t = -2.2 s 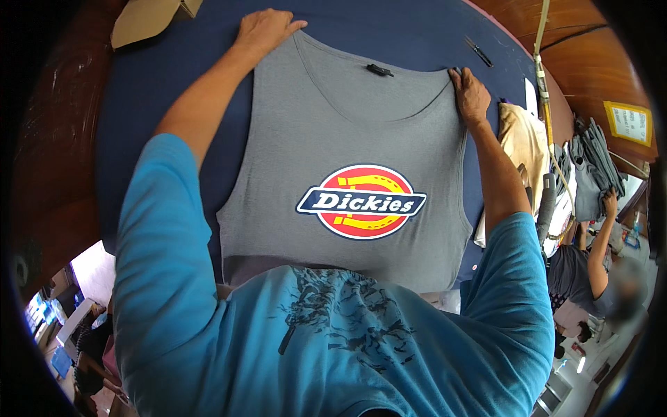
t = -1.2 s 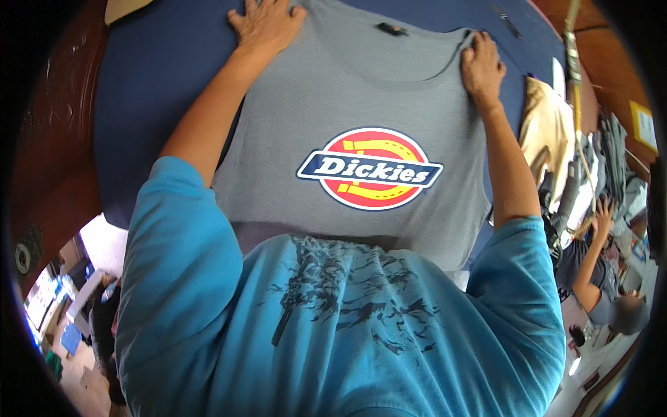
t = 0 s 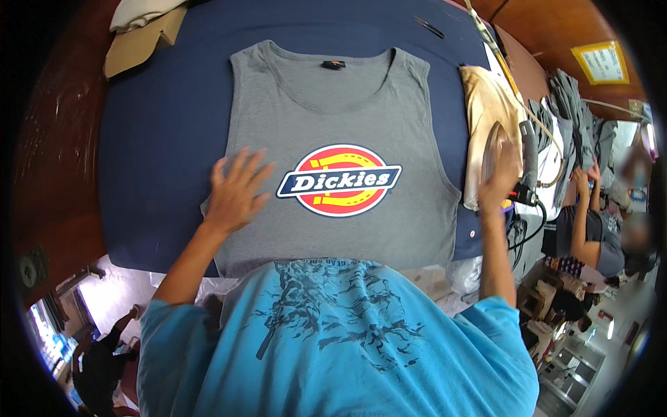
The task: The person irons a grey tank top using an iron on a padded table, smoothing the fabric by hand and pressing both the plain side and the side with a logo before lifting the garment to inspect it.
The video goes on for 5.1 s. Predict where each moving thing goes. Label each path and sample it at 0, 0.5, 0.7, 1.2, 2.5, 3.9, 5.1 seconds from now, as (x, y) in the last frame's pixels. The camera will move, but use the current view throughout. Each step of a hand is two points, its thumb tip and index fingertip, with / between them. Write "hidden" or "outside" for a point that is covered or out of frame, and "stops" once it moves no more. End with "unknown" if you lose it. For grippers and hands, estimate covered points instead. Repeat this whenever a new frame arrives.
steam iron with grey handle: (516, 165) (509, 168) (488, 143) (449, 99) (403, 67) (460, 203) (456, 188)
left hand: (268, 193)/(272, 163) (407, 83)/(422, 74) (403, 73)/(416, 67) (394, 48)/(407, 41) (255, 41)/(243, 46) (393, 68)/(404, 53) (393, 68)/(409, 55)
right hand: (476, 164)/(499, 142) (516, 146)/(522, 154) (488, 139)/(502, 124) (417, 65)/(432, 73) (386, 42)/(407, 42) (454, 169)/(467, 176) (449, 162)/(463, 170)

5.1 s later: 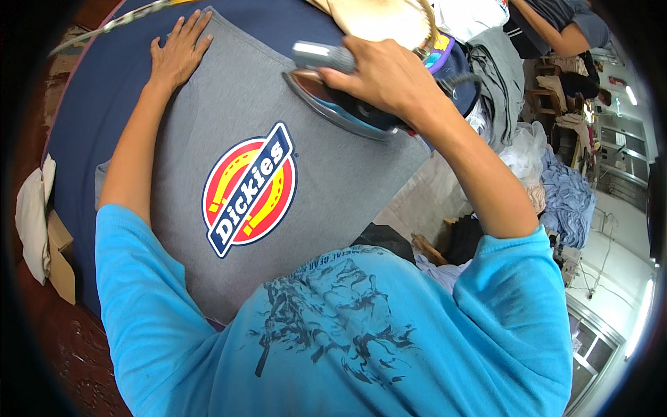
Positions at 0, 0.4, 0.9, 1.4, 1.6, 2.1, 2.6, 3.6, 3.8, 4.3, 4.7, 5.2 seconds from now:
steam iron with grey handle: (346, 102) (371, 113) (349, 91) (200, 56) (197, 51) (221, 54) (254, 44) (378, 141) (396, 119) (224, 145) (140, 223) (109, 199)
left hand: (207, 40)/(207, 15) (204, 40)/(205, 17) (168, 55)/(166, 28) (99, 166)/(102, 176) (100, 165)/(101, 175) (101, 167)/(100, 181) (100, 169)/(98, 184) (220, 34)/(219, 12) (217, 37)/(217, 13) (126, 181)/(122, 156) (114, 170)/(114, 145) (86, 238)/(75, 228)
right hand: (322, 72)/(354, 59) (358, 91)/(382, 74) (331, 65)/(361, 45) (155, 48)/(184, 22) (151, 47)/(180, 21) (183, 47)/(212, 19) (198, 15)/outside (376, 119)/(398, 101) (392, 98)/(412, 83) (204, 137)/(218, 91) (122, 237)/(125, 196) (78, 219)/(83, 187)

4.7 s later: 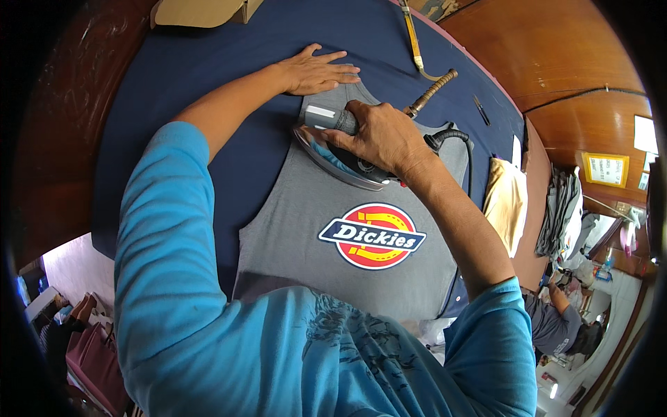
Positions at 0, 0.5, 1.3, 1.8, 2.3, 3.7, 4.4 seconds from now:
steam iron with grey handle: (344, 153) (341, 100) (298, 203) (269, 252) (317, 178) (346, 108) (374, 105)
left hand: (334, 83)/(355, 77) (269, 53)/(277, 33) (230, 221)/(221, 221) (252, 267)/(242, 255) (222, 256)/(197, 244) (282, 197)/(273, 168) (280, 180)/(272, 147)
right hand: (330, 133)/(357, 127) (320, 54)/(344, 58) (280, 213)/(286, 170) (252, 270)/(247, 235) (271, 154)/(292, 123) (338, 57)/(354, 53) (363, 66)/(367, 52)

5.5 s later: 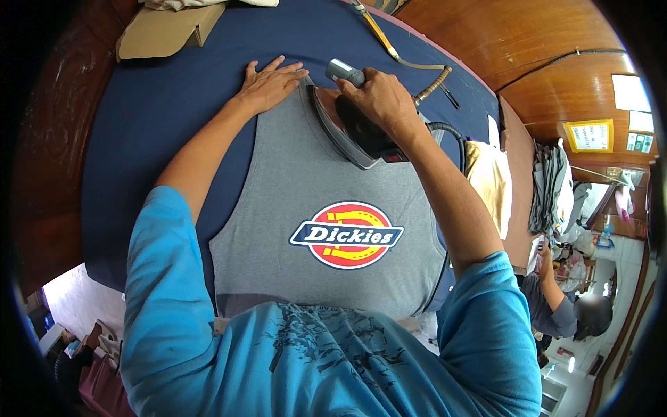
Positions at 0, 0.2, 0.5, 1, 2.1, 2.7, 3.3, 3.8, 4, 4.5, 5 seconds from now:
steam iron with grey handle: (354, 123) (355, 118) (326, 115) (314, 108) (416, 163) (369, 136) (398, 178) (434, 157) (440, 141) (424, 157) (420, 147)
left hand: (295, 83)/(303, 73) (294, 81)/(304, 68) (274, 69)/(278, 56) (243, 56)/(252, 48) (297, 66)/(287, 65) (301, 92)/(306, 72) (300, 92)/(304, 69) (297, 96)/(304, 71) stops
right hand: (342, 84)/(365, 92) (344, 80)/(366, 84) (306, 74)/(332, 75) (291, 65)/(316, 66) (414, 140)/(423, 135) (358, 109)/(372, 98) (400, 161)/(413, 150) (448, 122)/(456, 127) (450, 105)/(455, 111) (429, 124)/(439, 119) (419, 116)/(426, 109)

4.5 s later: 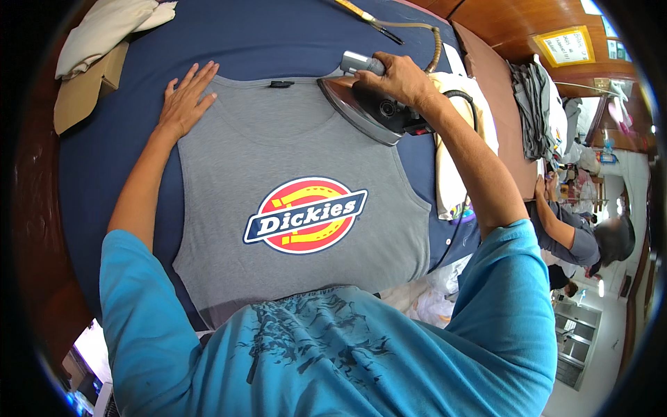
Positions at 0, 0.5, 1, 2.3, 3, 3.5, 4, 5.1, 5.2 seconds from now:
grey Dickies tank top: (300, 190) (300, 190) (300, 190) (300, 190) (300, 190) (290, 179) (303, 172) (271, 196) (268, 189)
steam iron with grey handle: (370, 106) (360, 96) (358, 108) (410, 245) (412, 260) (289, 346) (217, 356) (476, 155) (476, 147)
right hand: (361, 69)/(376, 60) (343, 64)/(355, 54) (349, 77)/(364, 67) (421, 233)/(435, 227) (425, 257)/(429, 233) (287, 317)/(280, 280) (201, 310)/(198, 274) (481, 129)/(481, 113) (476, 114)/(482, 97)

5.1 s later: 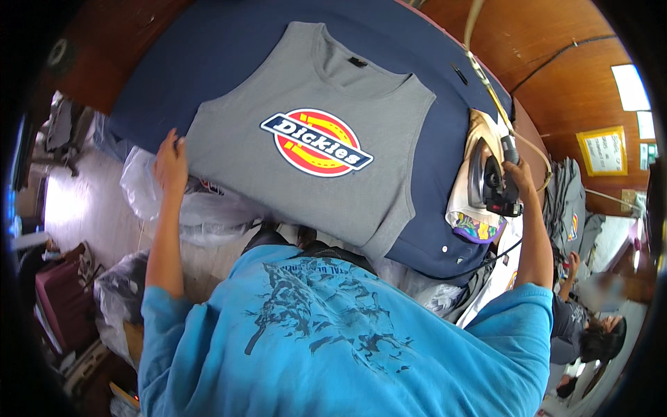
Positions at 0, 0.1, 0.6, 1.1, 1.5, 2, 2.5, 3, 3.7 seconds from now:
grey Dickies tank top: (318, 133) (317, 131) (321, 133) (57, 187) hidden hidden hidden hidden hidden
left hand: (180, 142)/(173, 132) (186, 139)/(180, 132) (182, 141)/(185, 142) unknown
right hand: (503, 164)/(507, 156) (503, 154)/(511, 144) (408, 221)/(415, 222) unknown

